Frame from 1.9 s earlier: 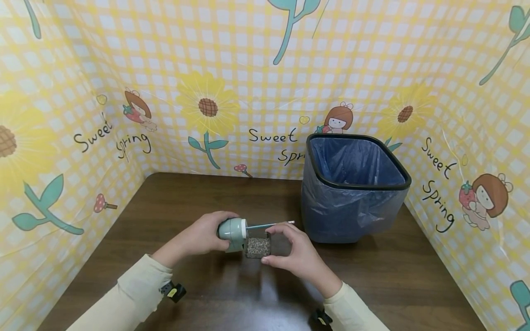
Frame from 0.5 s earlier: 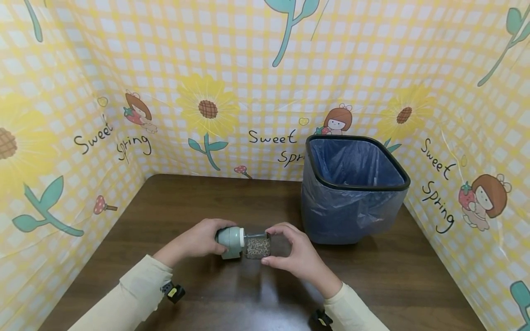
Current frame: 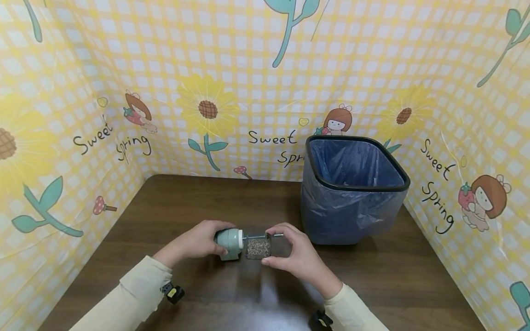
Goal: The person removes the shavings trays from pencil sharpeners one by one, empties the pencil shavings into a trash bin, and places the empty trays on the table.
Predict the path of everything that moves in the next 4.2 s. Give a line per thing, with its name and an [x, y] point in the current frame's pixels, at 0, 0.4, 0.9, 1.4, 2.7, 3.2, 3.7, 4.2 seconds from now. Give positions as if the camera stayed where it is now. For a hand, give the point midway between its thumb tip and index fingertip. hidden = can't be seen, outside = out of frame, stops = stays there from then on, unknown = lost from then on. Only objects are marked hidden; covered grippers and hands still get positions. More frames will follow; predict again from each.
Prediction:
clear plastic shavings tray: [258, 247] [258, 247] [259, 246] [260, 245] [263, 236] [266, 230] [269, 226] [269, 221]
right hand: [255, 245] [255, 245] [255, 245] [257, 243] [260, 234] [264, 227] [266, 224] [267, 219]

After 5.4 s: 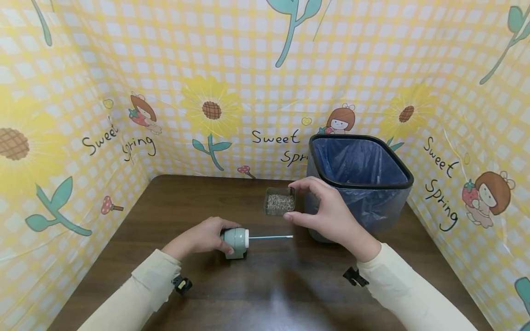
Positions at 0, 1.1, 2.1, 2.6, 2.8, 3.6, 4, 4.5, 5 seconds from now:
clear plastic shavings tray: [280, 203] [294, 182] [310, 162] [326, 149] [329, 147] [340, 133] [345, 129] [351, 126] [358, 125]
right hand: [278, 201] [293, 181] [310, 162] [325, 149] [328, 146] [339, 133] [345, 129] [351, 126] [356, 125]

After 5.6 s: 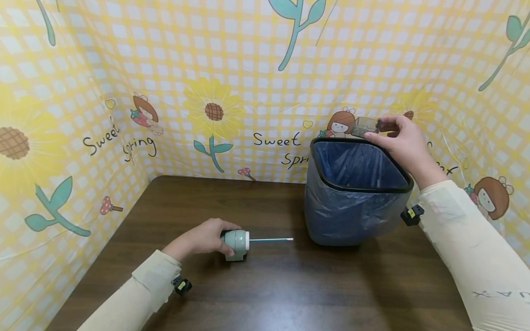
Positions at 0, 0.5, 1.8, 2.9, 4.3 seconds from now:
clear plastic shavings tray: [365, 127] [367, 128] [372, 129] [375, 130] [377, 133]

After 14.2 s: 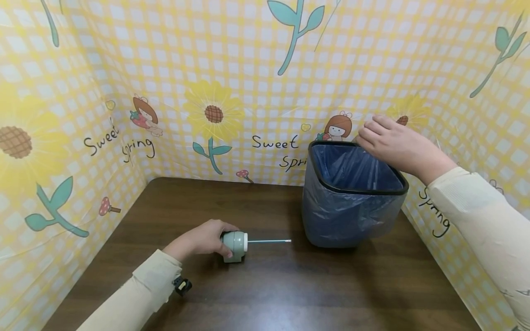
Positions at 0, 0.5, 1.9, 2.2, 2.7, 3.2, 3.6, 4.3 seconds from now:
clear plastic shavings tray: [359, 141] [359, 141] [361, 148] [360, 148] [359, 149] stops
right hand: [357, 139] [356, 140] [355, 148] [355, 148] [354, 150] stops

